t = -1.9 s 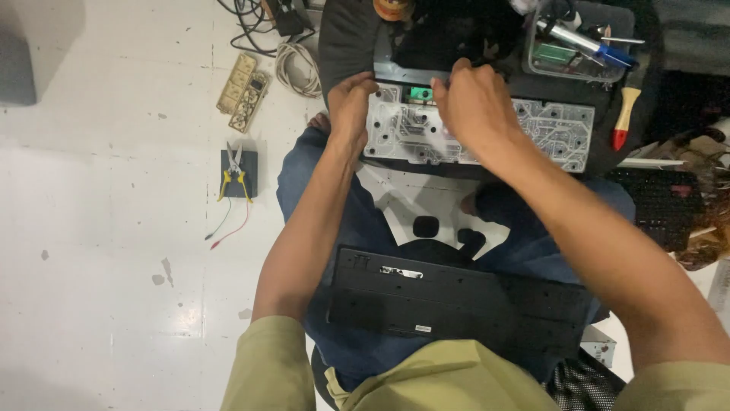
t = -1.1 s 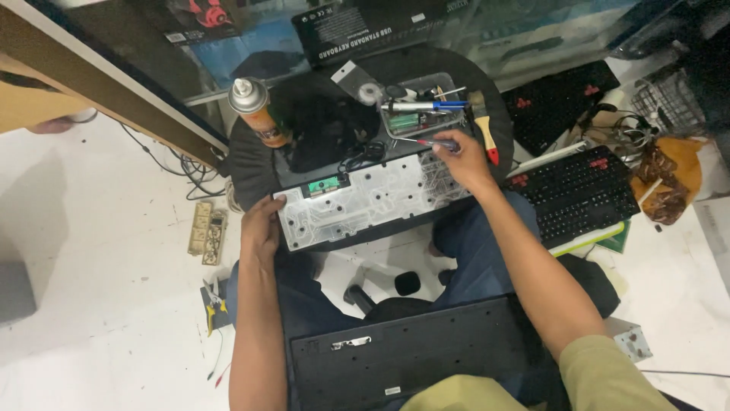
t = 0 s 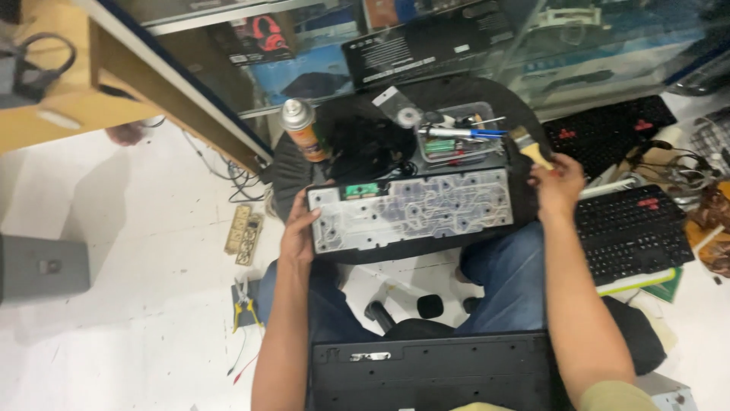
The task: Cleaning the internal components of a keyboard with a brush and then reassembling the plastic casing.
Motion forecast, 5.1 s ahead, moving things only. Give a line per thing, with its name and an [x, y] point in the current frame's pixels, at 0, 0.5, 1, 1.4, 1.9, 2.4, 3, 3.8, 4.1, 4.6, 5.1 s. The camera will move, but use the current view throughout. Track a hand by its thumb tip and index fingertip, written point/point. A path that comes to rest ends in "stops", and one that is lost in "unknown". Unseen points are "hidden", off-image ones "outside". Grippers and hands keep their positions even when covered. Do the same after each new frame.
opened keyboard with clear membrane and green circuit board: [411, 210] [409, 213] [407, 225] stops
paintbrush with red-tipped wooden handle: [533, 152] [583, 174] [413, 225] [399, 227] [404, 222] [403, 227] [404, 230] [377, 235] [410, 224] [407, 222] [391, 231]
left hand: [321, 212]/[314, 185] [324, 209]/[325, 180] [333, 222]/[330, 188] stops
right hand: [536, 166]/[554, 156] [622, 177]/[592, 176] [409, 222]/[414, 221] [396, 231]/[400, 230] [399, 222]/[401, 221] [398, 233]/[401, 233] [398, 229]/[398, 232] [371, 238]/[372, 236] [403, 228]/[407, 228] [407, 221]/[414, 226] [387, 229]/[393, 236]

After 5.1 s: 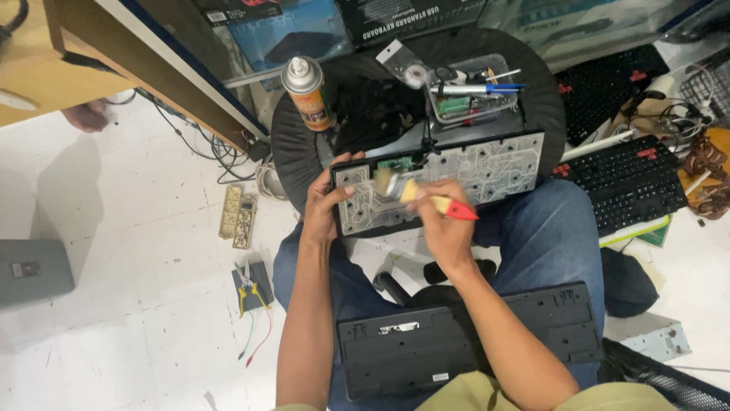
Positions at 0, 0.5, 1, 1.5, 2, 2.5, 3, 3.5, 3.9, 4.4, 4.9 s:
paintbrush with red-tipped wooden handle: [422, 195] [419, 191] [440, 188] [440, 192] [448, 147] [406, 168] [448, 143] [597, 96] [547, 102] [537, 110] [538, 100]
left hand: [357, 191]/[350, 153] [355, 191]/[350, 153] [356, 191]/[350, 155] [355, 195]/[350, 158] [350, 186]/[344, 150] [347, 184]/[341, 149] [346, 187]/[341, 151] [341, 186]/[335, 158] [341, 178]/[328, 165] [326, 177]/[317, 170] [328, 164]/[326, 157]
right hand: [419, 193]/[425, 200] [417, 189]/[422, 193] [433, 190]/[440, 191] [439, 191]/[442, 191] [439, 149]/[442, 147] [397, 176]/[401, 167] [431, 146]/[435, 140] [595, 89]/[600, 89] [540, 118]/[545, 99] [533, 147]/[531, 118] [518, 122]/[515, 115]

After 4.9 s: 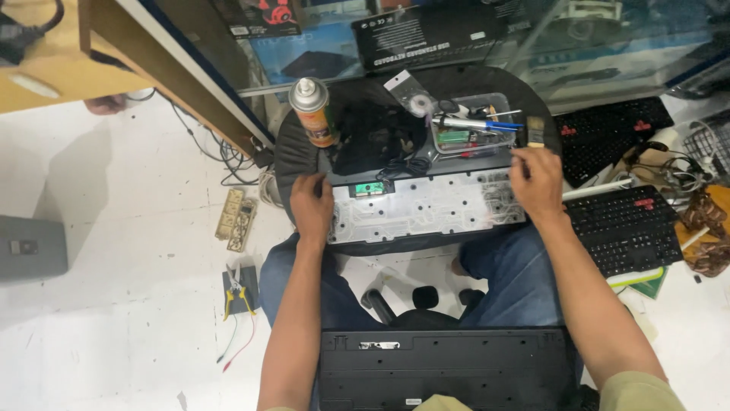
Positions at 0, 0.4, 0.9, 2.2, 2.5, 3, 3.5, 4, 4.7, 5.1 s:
small screwdriver with purple handle: [470, 153] [470, 153] [466, 157] [494, 142] [505, 149] [421, 193] [408, 211] [406, 210] [409, 211] [412, 207]
left hand: [324, 180]/[323, 173] [353, 156]/[354, 151] [364, 148]/[367, 142] [335, 139]/[334, 140] [343, 181]/[333, 170] [365, 208]/[361, 195] [362, 210]/[359, 200] [362, 214]/[355, 194] [367, 213]/[362, 198] [365, 220]/[367, 206]
right hand: [514, 159]/[511, 152] [496, 156]/[492, 151] [479, 160]/[477, 155] [499, 144]/[501, 134] [513, 145]/[517, 142] [403, 199]/[411, 187] [390, 210]/[402, 203] stops

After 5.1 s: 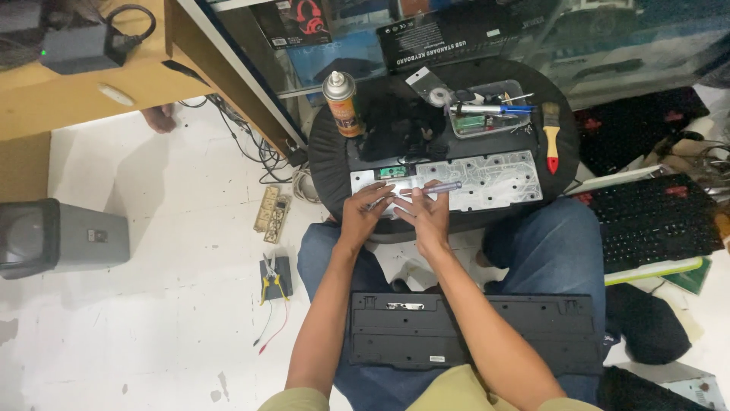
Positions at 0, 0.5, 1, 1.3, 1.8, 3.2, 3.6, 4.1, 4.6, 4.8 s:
small screwdriver with purple handle: [435, 188] [396, 173] [363, 147] [362, 148] [364, 148] [379, 157] [374, 158] [371, 157] stops
left hand: [392, 200]/[394, 186] [386, 195]/[388, 179] [381, 177]/[378, 160] [378, 177]/[377, 161] [372, 175]/[376, 162] [367, 169]/[373, 151] [383, 164]/[374, 153] [382, 165]/[379, 156] [376, 169]/[379, 156] [376, 167]/[375, 162]
right hand: [416, 188]/[426, 186] [385, 186]/[393, 171] [369, 165]/[370, 155] [371, 159]/[370, 158] [370, 161]/[374, 158] [377, 169]/[378, 157] [378, 174]/[378, 157] [376, 155]/[368, 147] [374, 161]/[363, 147] [365, 161]/[359, 148]

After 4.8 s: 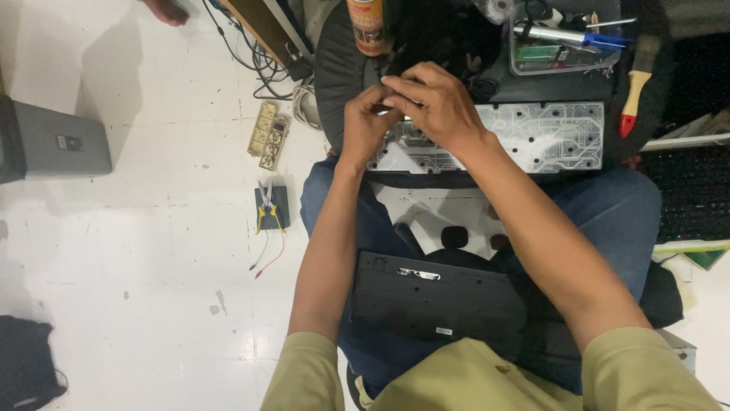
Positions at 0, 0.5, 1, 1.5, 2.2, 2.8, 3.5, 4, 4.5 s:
small screwdriver with purple handle: [391, 91] [406, 94] [390, 91] hidden hidden hidden hidden hidden hidden
left hand: [401, 105]/[402, 100] [363, 103]/[362, 97] [372, 106]/[368, 103] [380, 105]/[363, 116] [377, 104]/[365, 114] [377, 110]/[366, 115] stops
right hand: [390, 99]/[384, 79] [395, 101]/[397, 71] [391, 101]/[386, 84] [403, 106]/[411, 106] [393, 90]/[429, 102] [416, 104]/[425, 108] [412, 113]/[419, 94] [407, 97]/[429, 81] [411, 112]/[423, 109]

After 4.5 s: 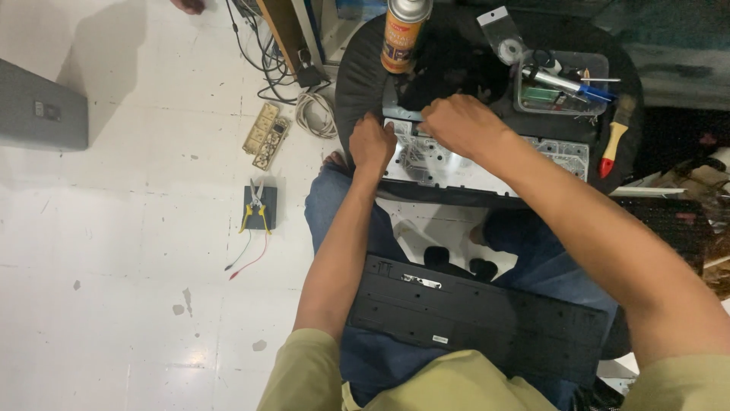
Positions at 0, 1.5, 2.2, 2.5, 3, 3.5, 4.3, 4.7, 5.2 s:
right hand: [427, 127]/[438, 125] [417, 119]/[431, 101] [420, 121]/[432, 127] [417, 132]/[436, 106] [428, 120]/[443, 117] [413, 110]/[420, 116] [532, 92]/[536, 79] [591, 143]/[611, 134] [616, 148]/[645, 133]

